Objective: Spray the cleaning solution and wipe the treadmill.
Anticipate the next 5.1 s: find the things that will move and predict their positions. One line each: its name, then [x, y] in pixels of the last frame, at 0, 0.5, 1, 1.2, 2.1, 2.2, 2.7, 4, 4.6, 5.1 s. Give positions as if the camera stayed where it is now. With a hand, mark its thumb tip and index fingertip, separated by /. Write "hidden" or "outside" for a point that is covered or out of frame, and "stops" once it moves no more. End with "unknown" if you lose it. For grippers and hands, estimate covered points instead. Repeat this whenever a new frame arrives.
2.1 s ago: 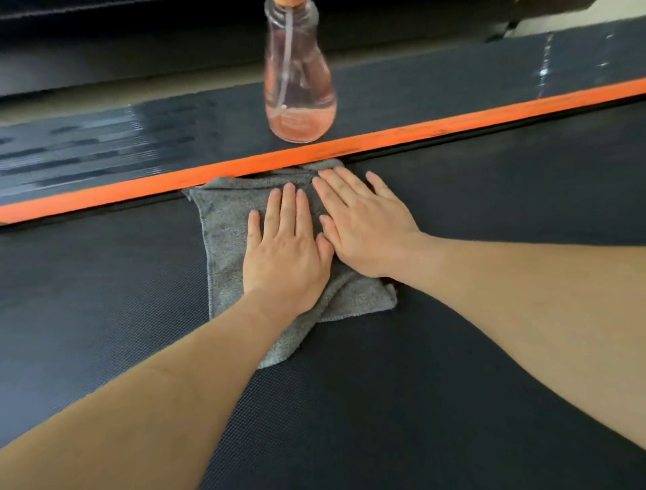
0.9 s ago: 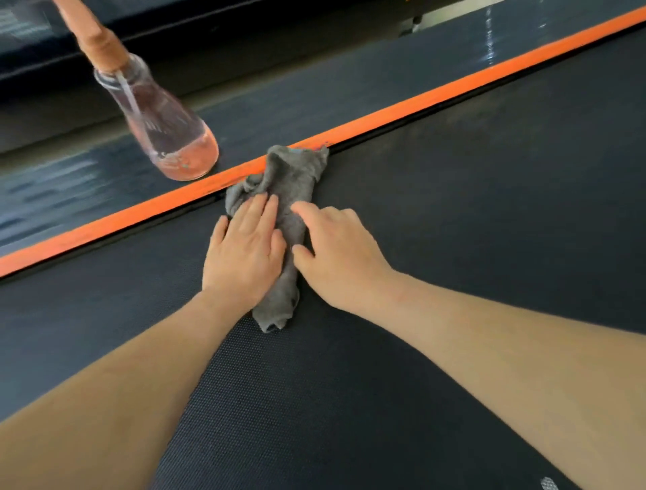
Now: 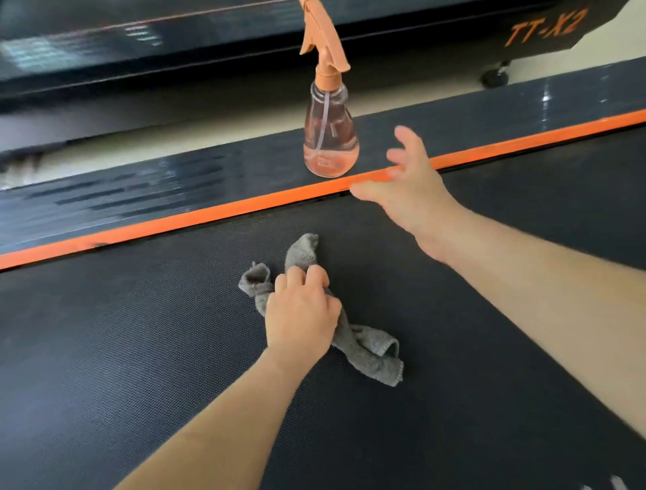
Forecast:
gray cleaning cloth: [328, 313] [328, 315] [325, 312] [321, 323] [179, 484] [166, 484] outside [36, 416] [43, 416] [16, 427]
clear spray bottle with orange trigger: [329, 113] [330, 113] [397, 287] [427, 361] outside outside outside [10, 170] [43, 171] [43, 171]
left hand: [324, 294]/[319, 287] [325, 304]/[321, 293] [323, 303]/[318, 293] [308, 312]/[312, 301] outside/[171, 486] outside/[159, 484] outside/[78, 474] [41, 392]/[22, 362] [46, 388]/[28, 357] [35, 387]/[18, 350]
right hand: [352, 190]/[393, 133] [314, 99]/[327, 86] [381, 223]/[381, 194] [409, 258]/[399, 250] [223, 390]/[226, 385] [188, 396]/[187, 400] outside outside [17, 334]/[15, 293] [37, 431]/[50, 410]

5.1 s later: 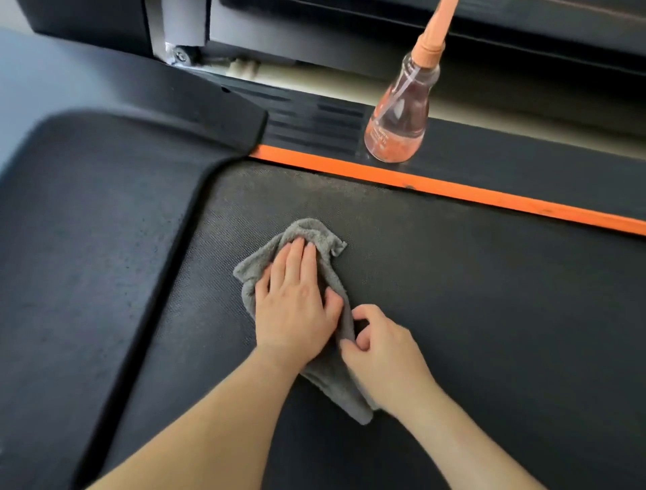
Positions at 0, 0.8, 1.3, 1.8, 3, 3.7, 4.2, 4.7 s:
gray cleaning cloth: [308, 318] [396, 354] [422, 432] [325, 295] [354, 215] [277, 203] [141, 245] [76, 451]
left hand: [328, 290]/[308, 248] [276, 276]/[291, 299] [193, 311]/[223, 280] [330, 320]/[311, 273] [379, 223]/[357, 188] [241, 233]/[248, 196] [51, 297]/[93, 278] outside
right hand: [341, 333]/[343, 318] [457, 366]/[441, 359] [526, 469]/[470, 438] [383, 321]/[389, 275] [390, 233]/[381, 205] [251, 226]/[258, 192] [96, 297]/[99, 250] outside

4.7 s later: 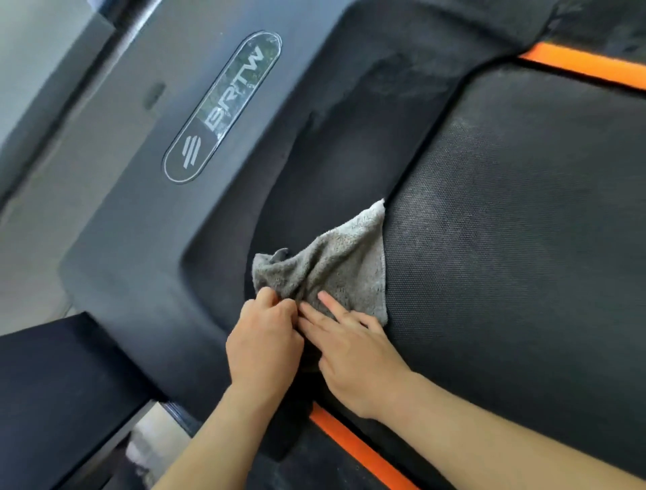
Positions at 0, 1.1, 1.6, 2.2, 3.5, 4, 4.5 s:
gray cleaning cloth: [328, 273] [402, 374] [386, 338] [415, 339] [435, 329] [493, 354] [501, 435]
left hand: [283, 328]/[290, 335] [374, 415]/[355, 354] [357, 359]/[340, 309] [393, 361]/[373, 316] [418, 335]/[389, 285] [465, 395]/[453, 336] outside/[475, 463]
right hand: [322, 348]/[292, 310] [424, 394]/[422, 345] [417, 349]/[410, 297] [460, 399]/[443, 342] [469, 351]/[467, 302] [564, 428]/[542, 365] outside

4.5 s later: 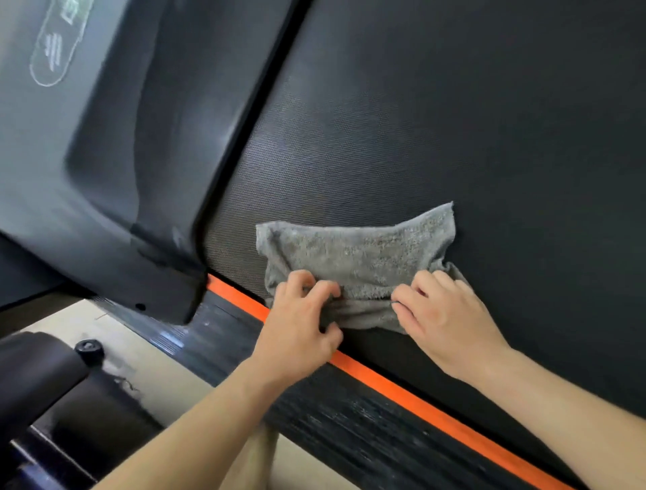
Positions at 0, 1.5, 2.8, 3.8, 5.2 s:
gray cleaning cloth: [360, 273] [441, 351] [461, 349] [464, 284] [522, 54]
left hand: [340, 328]/[342, 296] [380, 362]/[383, 338] [398, 330]/[416, 317] [449, 266]/[447, 220] [509, 29]/outside
right hand: [404, 302]/[413, 307] [472, 408]/[485, 429] [457, 390]/[478, 344] [473, 308]/[480, 263] [531, 33]/outside

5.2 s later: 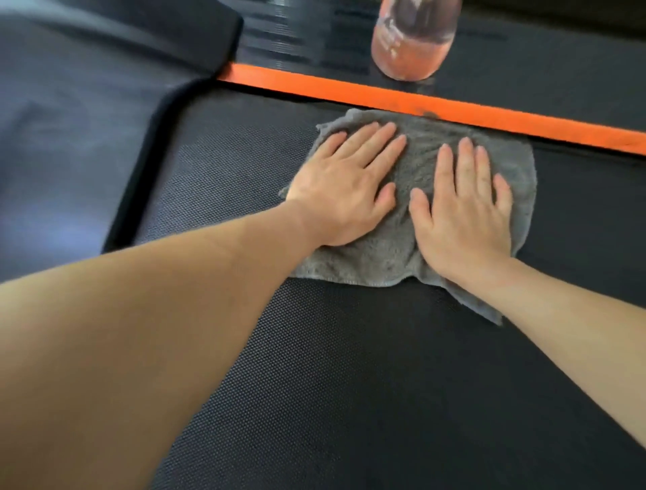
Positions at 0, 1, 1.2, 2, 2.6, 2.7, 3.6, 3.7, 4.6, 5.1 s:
gray cleaning cloth: [409, 202] [490, 231] [618, 256] outside outside outside [606, 388] outside [608, 353] [462, 252]
left hand: [389, 184]/[396, 136] [499, 213]/[472, 161] [639, 237]/[615, 183] outside outside outside [619, 376]/[583, 312] outside [607, 335]/[609, 283] [445, 227]/[444, 179]
right hand: [412, 186]/[446, 145] [522, 229]/[520, 177] outside outside outside outside outside outside outside [480, 252]/[498, 202]

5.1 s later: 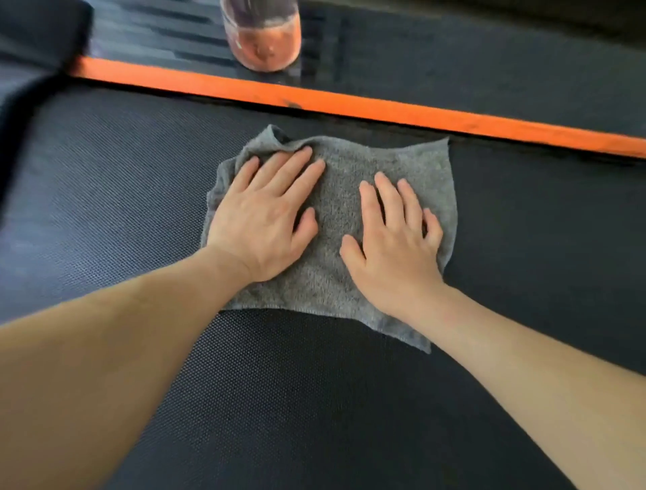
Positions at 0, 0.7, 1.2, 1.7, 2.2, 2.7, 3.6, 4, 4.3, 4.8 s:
gray cleaning cloth: [333, 232] [331, 234] [331, 245] [352, 227] [510, 359] [620, 389] outside outside outside outside
clear spray bottle with orange trigger: [260, 25] outside [374, 67] [521, 378] outside outside outside outside outside outside
left hand: [310, 209]/[313, 162] [304, 210]/[312, 165] [303, 209]/[309, 173] [348, 221]/[332, 170] [542, 368]/[535, 308] outside outside outside outside outside
right hand: [345, 231]/[364, 182] outside outside/[335, 21] [577, 296]/[596, 242] outside outside outside outside outside outside

